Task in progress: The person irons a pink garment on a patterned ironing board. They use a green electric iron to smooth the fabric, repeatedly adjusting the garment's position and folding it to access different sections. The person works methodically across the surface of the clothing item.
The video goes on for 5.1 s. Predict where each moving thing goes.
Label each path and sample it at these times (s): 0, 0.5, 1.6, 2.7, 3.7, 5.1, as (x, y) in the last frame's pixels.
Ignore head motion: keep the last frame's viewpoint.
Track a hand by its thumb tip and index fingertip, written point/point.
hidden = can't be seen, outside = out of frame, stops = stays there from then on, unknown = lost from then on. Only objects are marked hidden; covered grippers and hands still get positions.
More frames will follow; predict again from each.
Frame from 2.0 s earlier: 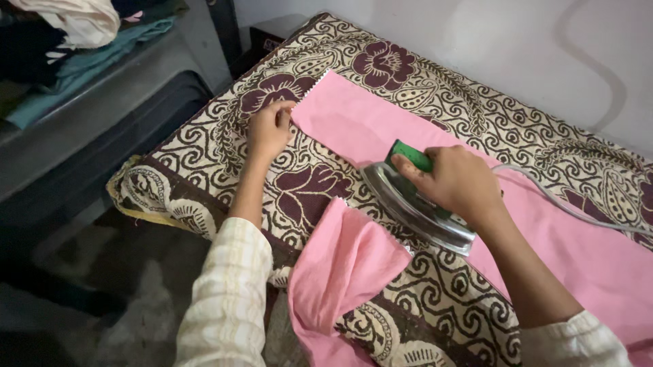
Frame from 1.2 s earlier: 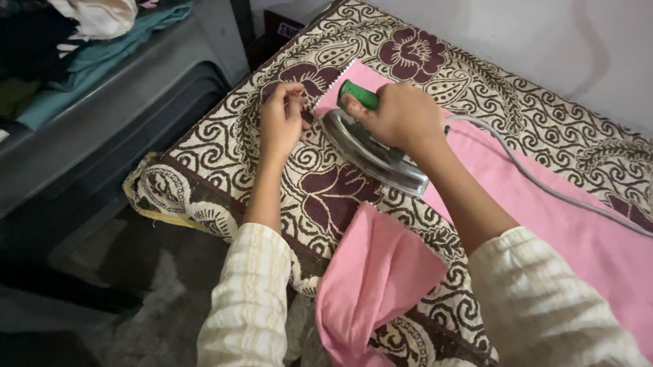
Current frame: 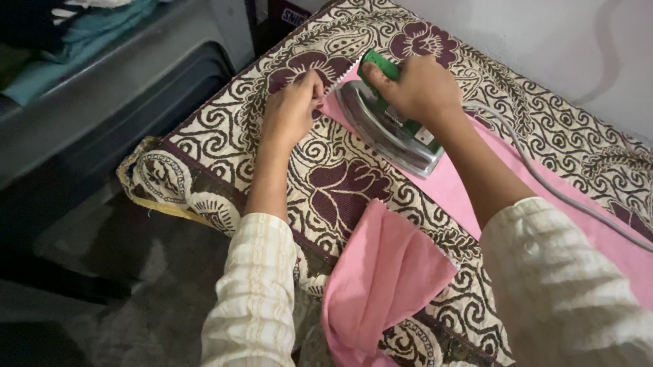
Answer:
green-handled electric iron: (390, 122) (395, 146) (373, 121) (376, 116) (429, 139) (367, 101)
left hand: (316, 99)/(317, 92) (315, 103)/(318, 90) (307, 107)/(306, 62) (297, 90)/(295, 57) (319, 85)/(312, 89) (283, 54)/(278, 60)
right hand: (365, 72)/(404, 95) (372, 106)/(411, 118) (344, 74)/(386, 94) (350, 65)/(391, 92) (405, 98)/(439, 112) (338, 62)/(371, 75)

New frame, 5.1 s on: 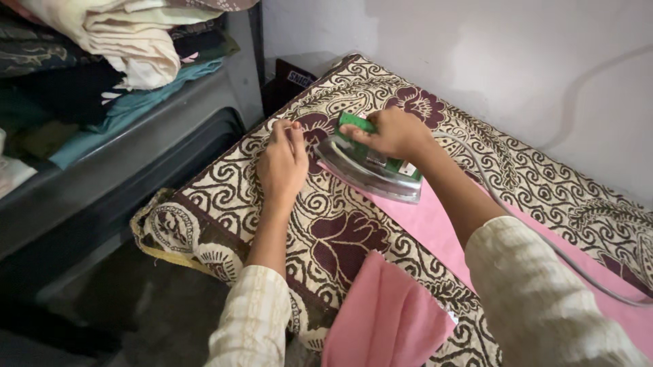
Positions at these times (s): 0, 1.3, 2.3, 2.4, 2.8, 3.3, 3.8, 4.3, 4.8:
green-handled electric iron: (369, 163) (404, 161) (424, 162) (423, 179) (482, 250) (529, 242) (507, 192) (465, 158) (494, 177)
left hand: (296, 126)/(292, 129) (331, 161)/(312, 150) (326, 162)/(317, 154) (323, 161)/(314, 154) (316, 159)/(309, 151) (378, 196)/(372, 171) (363, 182)/(348, 152) (361, 176)/(347, 145) (349, 173)/(345, 153)
right hand: (343, 132)/(373, 140) (382, 125)/(414, 133) (404, 116)/(431, 138) (403, 137)/(431, 159) (464, 218)/(482, 221) (515, 202)/(535, 214) (492, 151)/(516, 169) (448, 116)/(477, 135) (478, 133)/(504, 148)

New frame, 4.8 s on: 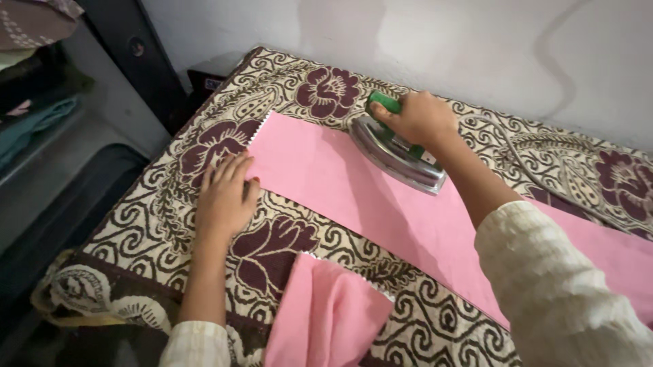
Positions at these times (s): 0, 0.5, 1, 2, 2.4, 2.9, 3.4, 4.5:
green-handled electric iron: (398, 149) (462, 193) (472, 245) (476, 290) (492, 314) (455, 261) (448, 251) (490, 308)
left hand: (254, 179)/(248, 157) (251, 183)/(241, 161) (371, 214)/(364, 185) (384, 220)/(373, 187) (379, 219)/(374, 188) (367, 214)/(362, 185) (360, 209)/(352, 181) (367, 214)/(361, 177)
right hand: (370, 108)/(403, 117) (443, 153)/(471, 168) (449, 201)/(483, 212) (450, 248)/(485, 255) (469, 276)/(503, 278) (431, 219)/(467, 228) (425, 208)/(460, 221) (465, 273)/(495, 267)

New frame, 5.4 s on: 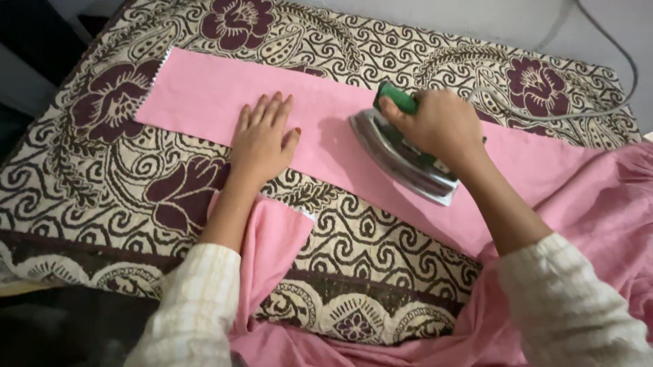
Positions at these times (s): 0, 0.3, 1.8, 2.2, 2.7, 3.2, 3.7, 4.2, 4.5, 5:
green-handled electric iron: (405, 150) (418, 180) (537, 152) (526, 139) (432, 105) (410, 124) (368, 110) (322, 126) (297, 119) (286, 96)
left hand: (296, 131)/(287, 96) (308, 122)/(300, 91) (363, 123)/(361, 93) (361, 121)/(359, 90) (352, 121)/(339, 85) (317, 104)/(296, 73) (223, 96)/(204, 65) (209, 96)/(186, 70) (204, 96)/(180, 69) (172, 92)/(145, 61)
right hand: (381, 105)/(415, 122) (396, 135)/(427, 156) (540, 137)/(563, 116) (525, 118)/(551, 104) (413, 74)/(442, 83) (385, 98)/(422, 105) (333, 75)/(373, 79) (281, 102)/(329, 100) (250, 91)/(305, 88) (242, 83)/(279, 70)

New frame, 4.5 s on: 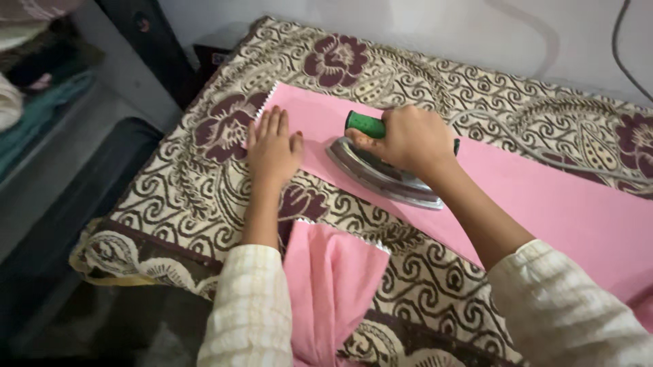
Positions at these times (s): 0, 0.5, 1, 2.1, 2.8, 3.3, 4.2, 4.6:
green-handled electric iron: (386, 166) (377, 143) (349, 122) (339, 110) (362, 144) (418, 180) (486, 193) (498, 194)
left hand: (297, 133)/(281, 108) (272, 127)/(255, 101) (266, 134)/(258, 103) (271, 130)/(261, 102) (275, 121)/(268, 109) (338, 122)/(344, 105) (413, 143)/(404, 116) (413, 148)/(416, 132)
right hand: (349, 137)/(397, 137) (342, 129)/(372, 118) (311, 80)/(352, 91) (303, 65)/(346, 75) (327, 114)/(366, 119) (387, 148)/(428, 149) (463, 150)/(494, 164) (476, 152)/(518, 176)

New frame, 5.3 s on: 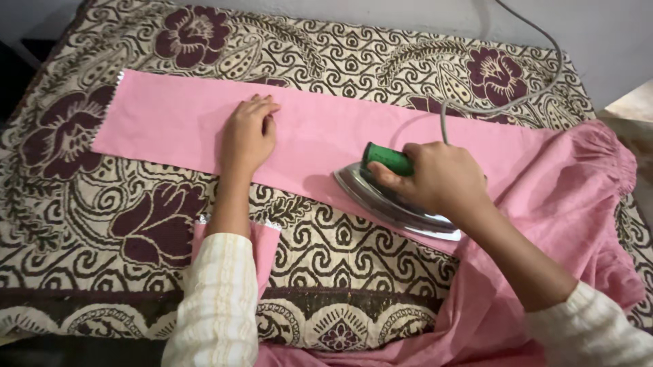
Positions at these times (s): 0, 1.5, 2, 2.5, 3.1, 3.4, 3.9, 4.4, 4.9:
green-handled electric iron: (400, 198) (498, 147) (466, 134) (356, 111) (260, 92) (232, 89) (204, 78) (193, 25) outside
left hand: (268, 118)/(277, 109) (263, 115)/(270, 106) (233, 107)/(229, 86) (137, 118)/(133, 92) (148, 121)/(129, 95) (143, 113)/(113, 97) (133, 107)/(104, 95) (141, 114)/(99, 96) (134, 115)/(87, 94)
right hand: (373, 170)/(413, 172) (494, 125)/(517, 116) (457, 109)/(483, 106) (330, 83)/(368, 88) (214, 60)/(269, 64) (181, 57)/(238, 61) (142, 35)/(200, 37) outside outside

